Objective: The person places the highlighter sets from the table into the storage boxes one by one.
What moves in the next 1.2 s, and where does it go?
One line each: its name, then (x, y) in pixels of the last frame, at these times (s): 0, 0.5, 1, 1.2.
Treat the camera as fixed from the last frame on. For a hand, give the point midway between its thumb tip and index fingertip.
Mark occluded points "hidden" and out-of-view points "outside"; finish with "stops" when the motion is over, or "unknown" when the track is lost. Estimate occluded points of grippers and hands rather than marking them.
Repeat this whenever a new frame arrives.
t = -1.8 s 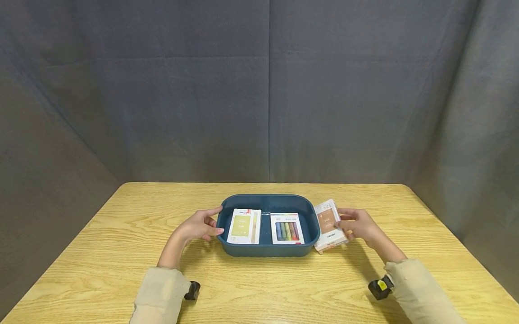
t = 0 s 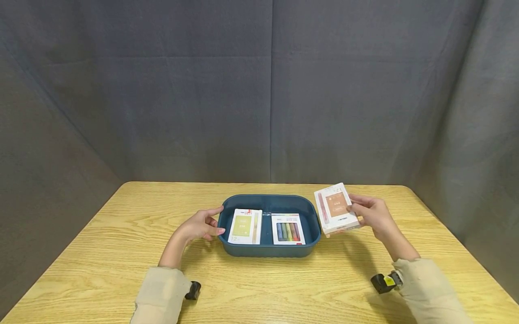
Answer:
white and orange highlighter set box: (337, 209) (323, 207) (310, 209) hidden
right hand: (346, 199) (332, 200) (321, 201) unknown

